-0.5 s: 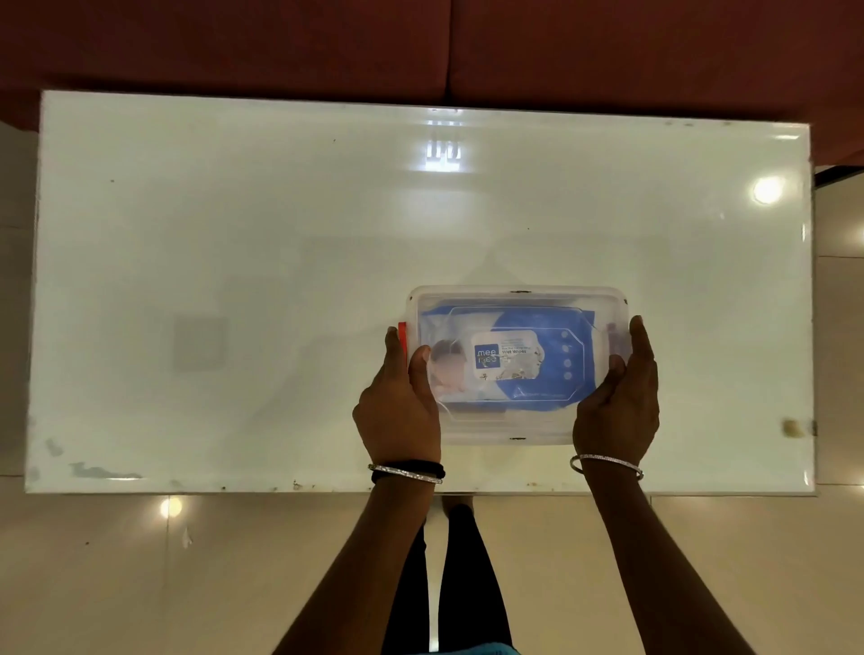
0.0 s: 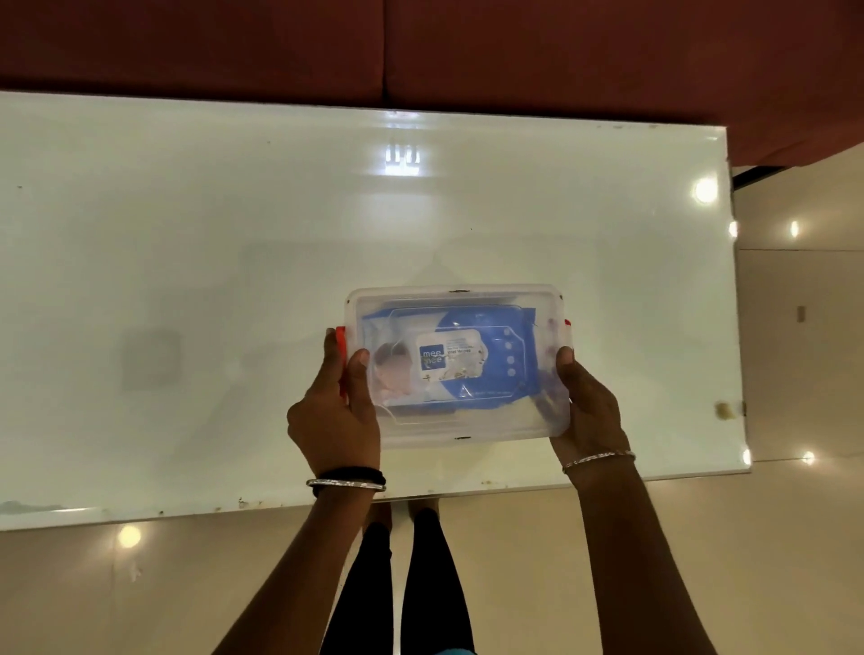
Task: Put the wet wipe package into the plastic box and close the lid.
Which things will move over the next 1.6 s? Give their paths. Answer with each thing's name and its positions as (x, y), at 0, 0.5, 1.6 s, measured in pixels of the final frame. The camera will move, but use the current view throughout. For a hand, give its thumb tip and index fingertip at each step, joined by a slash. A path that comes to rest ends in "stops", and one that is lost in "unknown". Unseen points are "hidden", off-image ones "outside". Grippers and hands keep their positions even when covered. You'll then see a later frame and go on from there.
clear lidded plastic box with red latches and wet wipes: (456, 365) (458, 364) (391, 281)
left hand: (361, 354)/(336, 333) (365, 354)/(338, 330) (284, 273)/(254, 245)
right hand: (565, 356)/(544, 345) (563, 352)/(570, 348) (497, 269)/(509, 253)

